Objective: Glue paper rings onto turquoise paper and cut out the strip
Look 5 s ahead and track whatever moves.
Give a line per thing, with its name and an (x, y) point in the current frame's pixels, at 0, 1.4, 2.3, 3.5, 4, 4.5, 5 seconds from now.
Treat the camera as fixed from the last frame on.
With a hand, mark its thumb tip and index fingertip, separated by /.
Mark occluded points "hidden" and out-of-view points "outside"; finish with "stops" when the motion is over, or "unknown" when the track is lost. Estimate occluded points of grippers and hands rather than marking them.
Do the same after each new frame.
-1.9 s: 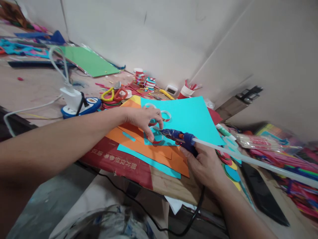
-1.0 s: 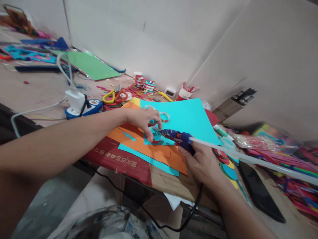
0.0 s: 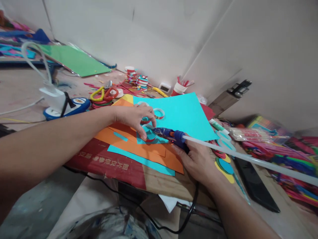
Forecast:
blue hot glue gun with glue stick: (174, 136) (174, 133) (166, 129) (166, 126) (167, 129) (167, 128) (178, 129)
right hand: (172, 143)/(171, 143) (170, 140)/(171, 141) (170, 136)/(171, 141) (170, 135)/(171, 139) (172, 138)/(174, 143) (171, 136)/(173, 142) (176, 137)/(180, 142)

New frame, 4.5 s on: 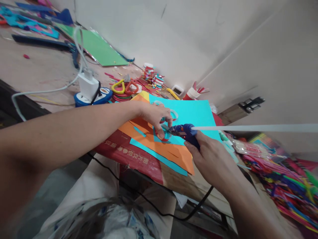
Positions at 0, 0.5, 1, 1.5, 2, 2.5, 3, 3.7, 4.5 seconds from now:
blue hot glue gun with glue stick: (185, 131) (196, 134) (191, 134) (185, 131) (185, 133) (180, 132) (183, 134) (180, 133) (181, 133)
right hand: (188, 140)/(190, 145) (195, 141)/(196, 146) (189, 141)/(186, 143) (182, 138)/(178, 135) (183, 140)/(179, 138) (179, 140)/(177, 141) (183, 142)/(180, 141) (179, 141)/(175, 139) (180, 141)/(178, 143)

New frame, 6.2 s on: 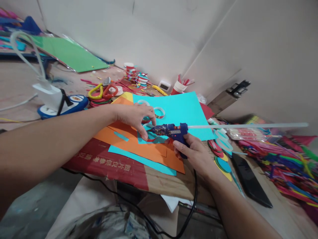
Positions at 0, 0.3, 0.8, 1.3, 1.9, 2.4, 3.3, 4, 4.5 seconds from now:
blue hot glue gun with glue stick: (175, 131) (175, 131) (176, 130) (176, 130) (181, 132) (180, 130) (177, 132) (170, 131) (172, 133)
left hand: (146, 140)/(154, 127) (146, 140)/(154, 127) (146, 140)/(154, 126) (175, 111)/(172, 111) (219, 137)/(207, 135) (212, 122)/(202, 120) (150, 141)/(156, 124) (150, 142)/(158, 120) (148, 143)/(159, 121)
right hand: (172, 140)/(173, 143) (171, 140)/(173, 143) (172, 140)/(171, 140) (174, 140)/(172, 139) (177, 140)/(176, 141) (178, 140)/(175, 137) (175, 140)/(172, 139) (168, 139)/(167, 137) (171, 140)/(168, 136)

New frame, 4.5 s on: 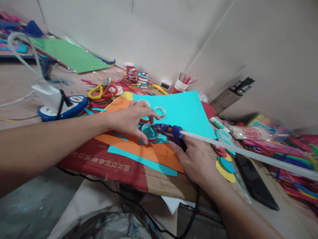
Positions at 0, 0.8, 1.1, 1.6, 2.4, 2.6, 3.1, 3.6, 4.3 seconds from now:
blue hot glue gun with glue stick: (172, 132) (169, 132) (167, 129) (175, 131) (174, 124) (180, 115) (180, 112) (181, 113) (178, 116)
left hand: (148, 143)/(159, 120) (144, 141)/(156, 123) (146, 139)/(157, 120) (147, 141)/(158, 121) (150, 109)/(147, 109) (148, 112)/(148, 107) (146, 123)/(148, 110) (145, 115)/(150, 105) (142, 119)/(150, 109)
right hand: (171, 140)/(169, 136) (168, 142)/(164, 138) (166, 138)/(162, 134) (176, 140)/(178, 145) (176, 131)/(181, 135) (179, 124)/(182, 128) (177, 120)/(175, 119) (178, 120)/(175, 116) (174, 123)/(172, 119)

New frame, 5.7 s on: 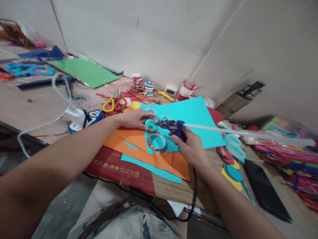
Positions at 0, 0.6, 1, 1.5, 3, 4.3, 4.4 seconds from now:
blue hot glue gun with glue stick: (174, 127) (175, 127) (174, 128) (173, 128) (165, 125) stops
right hand: (172, 134)/(170, 128) (171, 134)/(170, 128) (171, 134)/(170, 130) (171, 135)/(170, 130) (164, 131)/(161, 126) stops

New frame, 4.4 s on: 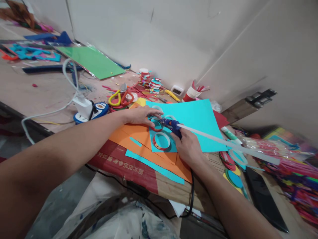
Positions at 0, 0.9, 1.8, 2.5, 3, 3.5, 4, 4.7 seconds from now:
right hand: (171, 131)/(169, 126) (173, 132)/(171, 128) (170, 130)/(169, 125) (168, 129)/(167, 125) (173, 130)/(178, 132) (171, 129)/(175, 131) (169, 126)/(172, 129) (172, 129)/(177, 132)

